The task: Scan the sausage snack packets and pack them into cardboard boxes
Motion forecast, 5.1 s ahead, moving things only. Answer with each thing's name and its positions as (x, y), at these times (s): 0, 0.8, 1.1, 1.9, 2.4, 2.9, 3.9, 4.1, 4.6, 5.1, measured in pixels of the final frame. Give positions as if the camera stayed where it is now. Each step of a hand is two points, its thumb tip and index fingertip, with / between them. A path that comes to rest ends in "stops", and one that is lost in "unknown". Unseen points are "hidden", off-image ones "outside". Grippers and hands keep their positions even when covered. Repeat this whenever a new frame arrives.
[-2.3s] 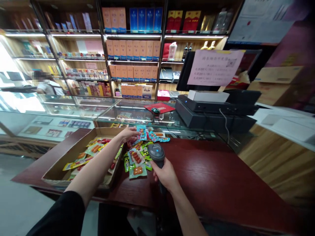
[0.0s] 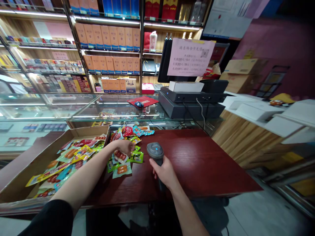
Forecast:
gray handheld barcode scanner: (156, 154) (153, 150) (153, 150) (153, 149) (141, 146) (147, 147) (157, 149) (159, 150) (158, 153) (156, 147)
green snack packet: (137, 157) (144, 134) (143, 132) (143, 132) (110, 126) (74, 155) hidden hidden hidden hidden
small yellow snack packet: hidden hidden hidden hidden hidden hidden (137, 141) (137, 141) (143, 147) (142, 144)
left hand: (129, 158)/(132, 153) (140, 132)/(139, 128) (140, 130)/(139, 127) (139, 130)/(138, 127) (106, 124)/(105, 121) (87, 126)/(87, 124) (137, 141)/(137, 139) (139, 143)/(139, 142) (142, 145)/(140, 141) (145, 144)/(142, 143)
right hand: (150, 159)/(153, 161) (146, 156)/(150, 158) (146, 156)/(149, 156) (146, 155)/(150, 157) (133, 154)/(137, 154) unknown

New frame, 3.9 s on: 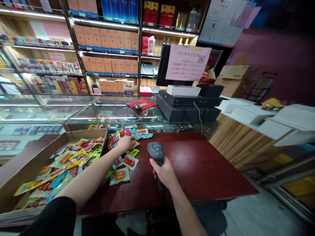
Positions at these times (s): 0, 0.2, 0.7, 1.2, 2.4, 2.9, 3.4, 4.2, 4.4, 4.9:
gray handheld barcode scanner: (157, 153) (158, 154) (157, 157) (156, 151) (145, 150) (141, 149) (124, 151) (160, 152) (155, 152) (151, 155)
small yellow snack packet: (134, 144) (134, 144) (142, 150) (140, 148) (138, 133) (126, 129) (68, 146) hidden hidden hidden
green snack packet: (133, 152) (133, 152) (133, 152) (133, 152) (133, 152) (133, 152) (134, 153) (135, 154) (135, 152) (137, 134)
left hand: (135, 144)/(135, 143) (138, 146)/(138, 145) (140, 149)/(138, 144) (144, 148)/(140, 147) (140, 131)/(137, 131) (128, 127)/(126, 127) (80, 126)/(78, 126) (134, 158)/(129, 154) (132, 157)/(131, 153) (136, 136)/(132, 134)
right hand: (150, 159)/(154, 161) (151, 160)/(155, 162) (151, 162)/(155, 164) (149, 157)/(152, 159) (138, 156)/(142, 158) (133, 155)/(138, 156) (116, 159)/(121, 157) (152, 156)/(155, 159) (148, 157)/(152, 160) (144, 161)/(148, 163)

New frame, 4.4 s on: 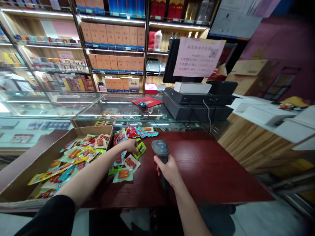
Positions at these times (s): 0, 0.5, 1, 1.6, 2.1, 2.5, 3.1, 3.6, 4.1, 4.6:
gray handheld barcode scanner: (161, 151) (156, 153) (156, 154) (157, 154) (156, 150) (150, 148) (168, 150) (166, 150) (164, 157) (159, 149)
green snack packet: (140, 149) (142, 132) (143, 134) (143, 134) (114, 127) (81, 142) stops
blue sausage snack packet: hidden hidden hidden hidden hidden hidden hidden hidden (145, 152) (150, 134)
long yellow sausage stick packet: (148, 129) (148, 129) (148, 129) (148, 129) (148, 129) (148, 129) (148, 129) (148, 129) (147, 137) hidden
left hand: (137, 155)/(136, 151) (142, 134)/(138, 131) (142, 135)/(138, 132) (142, 135)/(139, 132) (114, 128)/(110, 126) (86, 126)/(83, 127) (146, 134)/(145, 132) (146, 141)/(145, 138) (143, 153)/(145, 148) (153, 138)/(148, 135)
right hand: (154, 156)/(158, 159) (150, 160)/(153, 162) (149, 160)/(153, 162) (149, 160)/(153, 162) (148, 157)/(152, 159) (142, 155)/(146, 157) (161, 156)/(164, 159) (159, 155)/(163, 158) (157, 163)/(160, 164) (151, 155)/(155, 159)

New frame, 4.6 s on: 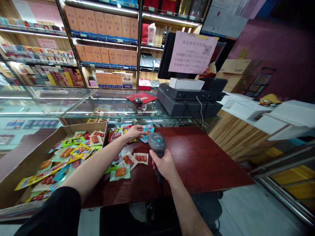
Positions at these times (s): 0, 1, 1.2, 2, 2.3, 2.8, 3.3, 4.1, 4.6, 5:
gray handheld barcode scanner: (157, 145) (158, 142) (158, 143) (151, 143) (161, 143) (176, 145) (162, 150) (153, 143) (154, 143) (156, 143)
blue sausage snack packet: (146, 130) (147, 129) (146, 129) (83, 138) stops
blue sausage snack packet: (144, 139) (144, 139) (144, 139) (144, 139) (144, 139) (144, 139) (144, 140) (144, 128) stops
left hand: (150, 134)/(144, 131) (150, 134)/(146, 131) (149, 132)/(144, 129) (82, 126)/(78, 124) (116, 126)/(113, 124) (141, 140)/(147, 139) (142, 142)/(143, 138) (148, 133)/(141, 130) unknown
right hand: (149, 151)/(153, 154) (150, 148)/(153, 151) (151, 148)/(153, 152) (143, 149)/(147, 153) (152, 148)/(156, 152) (168, 149)/(170, 153) (155, 154)/(158, 158) (146, 148)/(148, 151) (147, 147)/(148, 149) (149, 149)/(152, 152)

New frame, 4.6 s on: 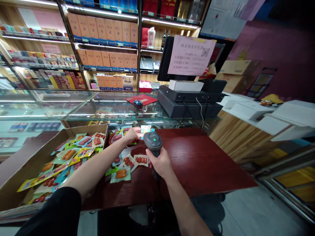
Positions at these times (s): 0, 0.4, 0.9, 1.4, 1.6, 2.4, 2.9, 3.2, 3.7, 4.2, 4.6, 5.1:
gray handheld barcode scanner: (154, 144) (156, 145) (159, 146) (142, 147) (145, 147) (180, 149) (174, 148) (164, 145) (158, 145) (159, 145) (160, 145) (164, 147)
blue sausage snack packet: (144, 130) (144, 130) (133, 125) (78, 126) hidden hidden hidden hidden hidden hidden hidden hidden
long yellow sausage stick packet: (146, 135) (146, 135) (146, 135) (146, 135) (146, 135) (152, 135) (156, 133) (146, 135) (146, 136) (147, 137) (146, 137) (137, 127)
right hand: (147, 149)/(148, 151) (149, 151)/(152, 154) (150, 153)/(154, 156) (134, 155)/(138, 156) (137, 155)/(140, 155) (173, 152)/(175, 156) (167, 152)/(169, 156) (156, 151)/(160, 155) (150, 152)/(152, 154) (151, 152)/(154, 153) (152, 152)/(155, 155) (154, 153)/(158, 157)

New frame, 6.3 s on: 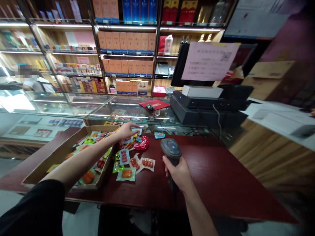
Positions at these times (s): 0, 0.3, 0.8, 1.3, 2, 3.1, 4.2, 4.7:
gray handheld barcode scanner: (171, 151) (180, 157) (173, 163) (170, 164) (172, 162) (173, 162) (163, 154) (194, 161)
long yellow sausage stick packet: (120, 132) (113, 133) stops
red snack packet: (141, 143) (147, 143) (147, 145) (156, 140) (156, 138) (156, 137) (109, 140) (109, 140)
left hand: (139, 132)/(140, 129) (146, 147)/(145, 138) (143, 147)/(142, 146) (152, 146)/(152, 142) (156, 143)/(152, 140) (156, 142)/(151, 137) (122, 132)/(117, 129) (159, 135)/(158, 133)
right hand: (162, 156)/(166, 161) (171, 161)/(175, 165) (165, 167)/(169, 171) (163, 169)/(166, 170) (163, 167)/(167, 170) (164, 167)/(168, 170) (153, 159)/(158, 163) (185, 164)/(186, 169)

